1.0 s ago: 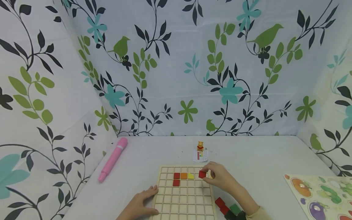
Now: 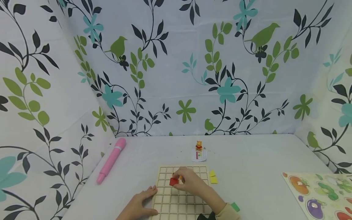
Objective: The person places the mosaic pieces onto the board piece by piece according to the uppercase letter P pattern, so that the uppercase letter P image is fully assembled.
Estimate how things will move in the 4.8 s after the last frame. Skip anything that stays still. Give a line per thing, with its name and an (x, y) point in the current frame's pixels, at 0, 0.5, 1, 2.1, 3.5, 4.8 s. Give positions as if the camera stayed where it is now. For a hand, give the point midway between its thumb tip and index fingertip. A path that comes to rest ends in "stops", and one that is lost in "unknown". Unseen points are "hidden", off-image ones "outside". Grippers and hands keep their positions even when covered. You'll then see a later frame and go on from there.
red square mosaic tile: (173, 182) (174, 188) stops
right hand: (170, 182) (171, 188) (173, 190) (171, 192) (196, 169) (213, 197)

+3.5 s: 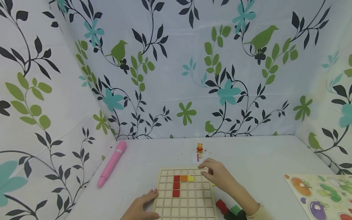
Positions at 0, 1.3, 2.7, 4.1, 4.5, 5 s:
red square mosaic tile: (221, 204) (221, 204) (220, 202) (198, 188) (186, 194) (178, 200)
right hand: (197, 171) (214, 200) (216, 203) (194, 188) (183, 194) (175, 200)

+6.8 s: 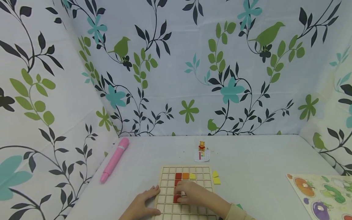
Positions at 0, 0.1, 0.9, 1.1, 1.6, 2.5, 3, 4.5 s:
red square mosaic tile: (230, 209) (230, 209) (230, 209) (230, 209) (230, 209) (229, 207) (227, 202) (206, 195)
right hand: (173, 197) (175, 196) (198, 189) (202, 189) (218, 198) (226, 208) (223, 203) (201, 195)

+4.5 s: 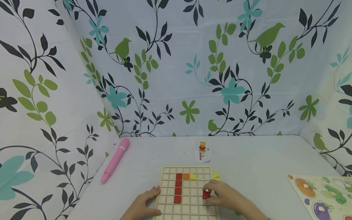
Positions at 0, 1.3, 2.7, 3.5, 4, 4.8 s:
red square mosaic tile: (206, 195) (177, 206) stops
right hand: (201, 195) (172, 206) (173, 208) (174, 207) (191, 188) (228, 203)

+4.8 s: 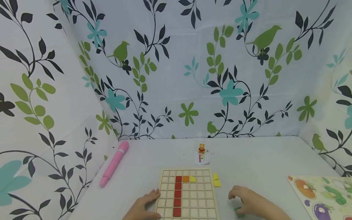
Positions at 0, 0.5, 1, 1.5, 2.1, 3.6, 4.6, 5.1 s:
green square mosaic tile: (239, 211) (238, 211) (239, 214) (236, 209) (226, 204) (189, 187) (185, 194) (185, 194)
right hand: (228, 205) (230, 216) (233, 217) (231, 211) (222, 204) (185, 188) (181, 194) (183, 186)

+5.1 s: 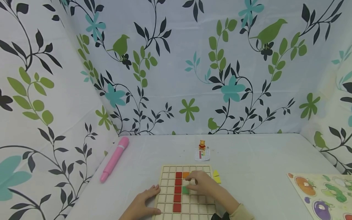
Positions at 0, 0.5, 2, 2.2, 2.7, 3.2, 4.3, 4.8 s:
right hand: (183, 182) (204, 164) (213, 170) (213, 170) (215, 175) (215, 173) (216, 171) (212, 169)

